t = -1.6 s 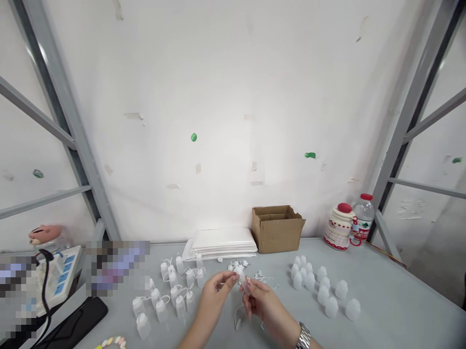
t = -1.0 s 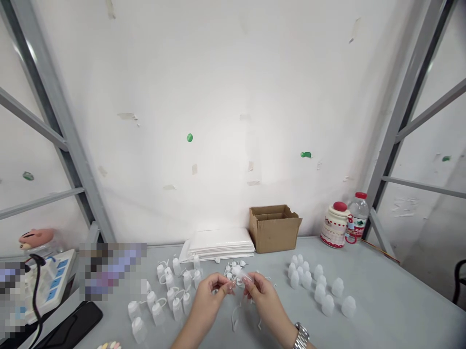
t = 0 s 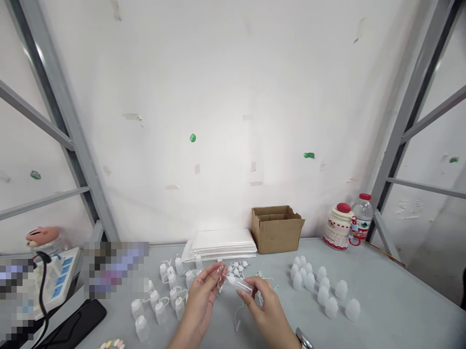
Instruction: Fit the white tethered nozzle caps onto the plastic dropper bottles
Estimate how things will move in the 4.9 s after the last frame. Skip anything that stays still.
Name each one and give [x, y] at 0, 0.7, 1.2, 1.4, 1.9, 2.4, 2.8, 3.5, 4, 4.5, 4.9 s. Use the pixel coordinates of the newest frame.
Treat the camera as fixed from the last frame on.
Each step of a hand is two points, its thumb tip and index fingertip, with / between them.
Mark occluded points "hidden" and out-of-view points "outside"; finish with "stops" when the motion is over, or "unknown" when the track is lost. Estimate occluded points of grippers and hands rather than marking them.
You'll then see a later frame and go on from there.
translucent plastic dropper bottle: [243, 286] [246, 284] [244, 286] [245, 287] [244, 286] [244, 287] [255, 268] [201, 296] stops
white tethered nozzle cap: [231, 279] [234, 276] [232, 280] [232, 280] [233, 280] [233, 281] [250, 261] [201, 288] stops
left hand: [219, 271]/[219, 263] [221, 273]/[222, 269] [223, 272]/[225, 270] [223, 273]/[225, 270] [226, 270]/[228, 272] [229, 273]/[231, 274] [229, 275]/[231, 266] [259, 333]/[262, 291] [230, 292]/[233, 275] [239, 302]/[239, 279] [228, 291]/[229, 279]
right hand: [242, 291]/[241, 288] [243, 287]/[243, 285] [243, 292]/[242, 287] [242, 291]/[242, 287] [243, 291]/[243, 289] [244, 291]/[242, 289] [255, 270]/[256, 266] [198, 305]/[206, 300] [285, 260]/[284, 259] [298, 270]/[294, 271] [298, 267]/[298, 265]

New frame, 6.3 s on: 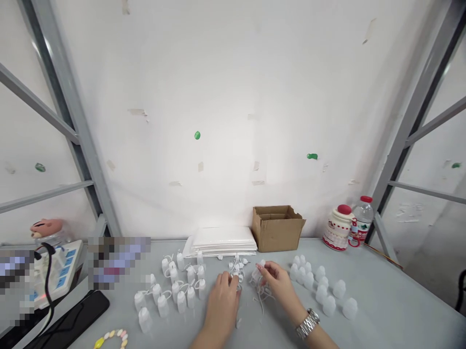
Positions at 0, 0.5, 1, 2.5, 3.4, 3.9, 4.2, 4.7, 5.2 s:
translucent plastic dropper bottle: [261, 269] [258, 272] [243, 282] [248, 284] [247, 285] [244, 286] stops
white tethered nozzle cap: [234, 276] [229, 268] [239, 273] [242, 274] hidden hidden hidden hidden hidden
left hand: [233, 289]/[240, 283] [232, 271]/[233, 273] [238, 272]/[238, 271] [240, 274]/[239, 269] [242, 279]/[248, 274] [241, 280]/[249, 276] [237, 279]/[248, 274] [237, 279]/[248, 275] [245, 285]/[253, 278]
right hand: [259, 263]/[260, 272] [256, 269]/[258, 273] [242, 292]/[240, 289] [246, 288]/[243, 282] [243, 289]/[244, 290] [239, 290]/[241, 294] [241, 290]/[242, 296] [243, 289]/[243, 299] [240, 294]/[241, 297]

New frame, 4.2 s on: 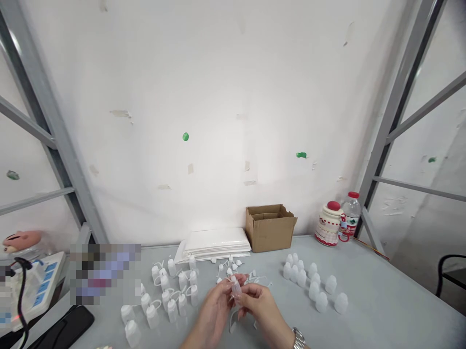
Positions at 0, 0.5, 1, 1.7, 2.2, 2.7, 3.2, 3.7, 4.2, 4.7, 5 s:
left hand: [230, 283]/[241, 277] [229, 282]/[240, 278] [237, 288]/[246, 280] [232, 285]/[240, 272] [234, 284]/[242, 278] [238, 286]/[244, 282] [231, 284]/[240, 273] [234, 284]/[243, 279] [240, 287]/[241, 270] [234, 281]/[241, 274] [238, 283]/[242, 275]
right hand: [234, 294]/[235, 300] [235, 293]/[235, 302] [232, 298]/[234, 301] [232, 295]/[242, 293] [235, 299]/[239, 299] [233, 300]/[235, 300] [230, 300]/[232, 296] [233, 302]/[234, 303] [238, 295]/[237, 291] [237, 297]/[238, 298] [236, 295]/[239, 297]

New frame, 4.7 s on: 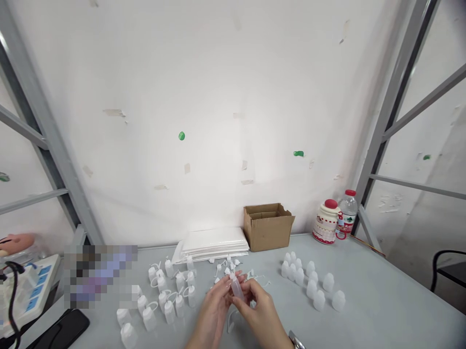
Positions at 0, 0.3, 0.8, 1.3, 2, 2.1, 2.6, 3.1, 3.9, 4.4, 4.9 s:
left hand: [232, 281]/[239, 274] [235, 283]/[240, 274] [237, 289]/[239, 272] [234, 288]/[226, 284] [215, 270]/[218, 272] [218, 273]/[222, 279] [229, 282]/[228, 274] [218, 276]/[224, 282] [225, 279]/[228, 285] [217, 275]/[221, 282] [228, 281]/[229, 283]

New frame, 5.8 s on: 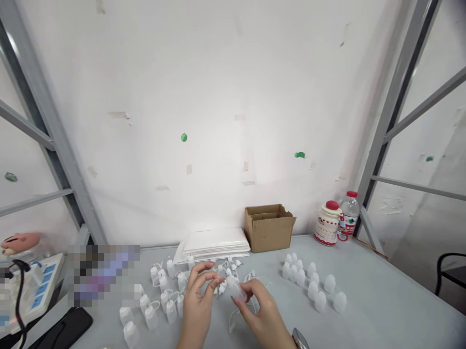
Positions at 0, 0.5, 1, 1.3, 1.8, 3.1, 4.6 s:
translucent plastic dropper bottle: [235, 289] [244, 279] [244, 275] [245, 274] [248, 271] [238, 287] [240, 287]
white tethered nozzle cap: hidden hidden hidden hidden [222, 282] [227, 274] [232, 280]
left hand: [217, 275]/[220, 282] [215, 303]/[216, 314] [197, 291]/[204, 285] [222, 266]/[234, 268] [224, 282]/[225, 269] [224, 270]/[224, 271] [232, 276]/[232, 275]
right hand: [238, 297]/[237, 295] [243, 283]/[245, 284] [243, 281]/[244, 282] [246, 278]/[247, 279] [245, 275]/[247, 280] [238, 295]/[240, 294] [244, 277]/[245, 292]

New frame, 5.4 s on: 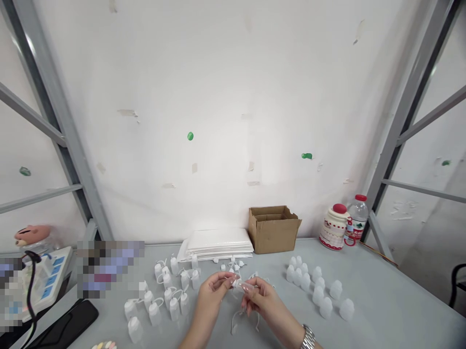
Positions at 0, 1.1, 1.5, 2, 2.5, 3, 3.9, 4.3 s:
left hand: [235, 277]/[235, 276] [236, 276]/[239, 290] [236, 277]/[240, 284] [235, 279]/[239, 280] [236, 278]/[239, 273] [236, 279]/[239, 282] [234, 277]/[236, 274] [233, 277]/[236, 276]
right hand: [245, 283]/[244, 290] [241, 289]/[243, 294] [243, 285]/[244, 299] [244, 285]/[244, 295] [246, 281]/[246, 293] [244, 288]/[242, 289] [240, 291]/[242, 299] [240, 296]/[242, 301]

